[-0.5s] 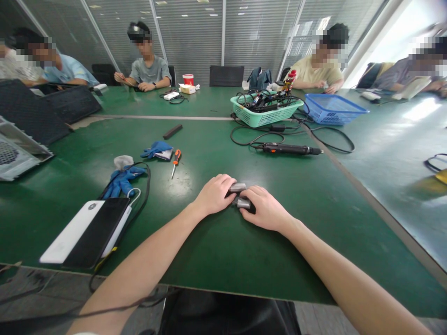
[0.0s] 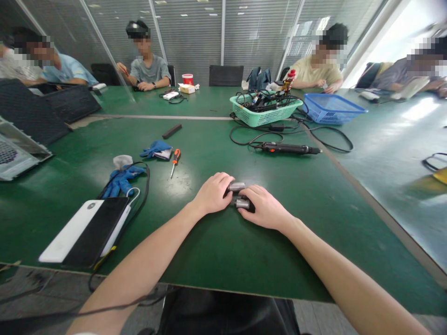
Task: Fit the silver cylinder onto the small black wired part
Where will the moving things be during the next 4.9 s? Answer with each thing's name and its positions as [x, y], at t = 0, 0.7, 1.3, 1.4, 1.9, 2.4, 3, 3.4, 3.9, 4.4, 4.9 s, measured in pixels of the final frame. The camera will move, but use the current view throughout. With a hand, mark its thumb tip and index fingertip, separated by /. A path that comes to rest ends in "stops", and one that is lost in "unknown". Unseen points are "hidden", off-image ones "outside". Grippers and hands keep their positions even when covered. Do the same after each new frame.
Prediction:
left hand: [230, 192]/[236, 183] [230, 190]/[234, 185] [236, 202]/[234, 200] [236, 203]/[234, 201] stops

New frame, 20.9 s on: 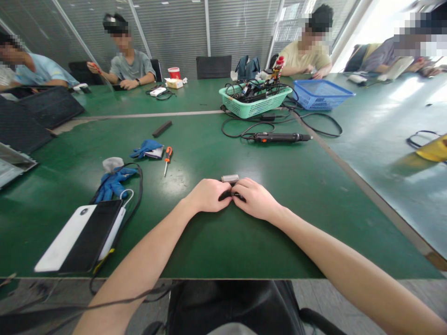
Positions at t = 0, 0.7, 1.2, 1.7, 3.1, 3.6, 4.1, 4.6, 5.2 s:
silver cylinder with black wired end: [239, 196] [239, 196] [238, 196] [250, 192] [323, 167] stops
black-handled pliers: [224, 195] [225, 195] [225, 195] [225, 195] [218, 191] [216, 186] [219, 189] stops
left hand: [231, 199]/[227, 195] [231, 199]/[227, 195] [231, 198]/[228, 195] [231, 199]/[230, 194] [223, 189]/[219, 191] [220, 188]/[218, 185] [224, 190]/[221, 189] stops
right hand: [235, 196]/[234, 197] [235, 196]/[233, 197] [235, 196]/[233, 196] [246, 194]/[242, 193] [245, 179]/[240, 169] [227, 190]/[222, 184] stops

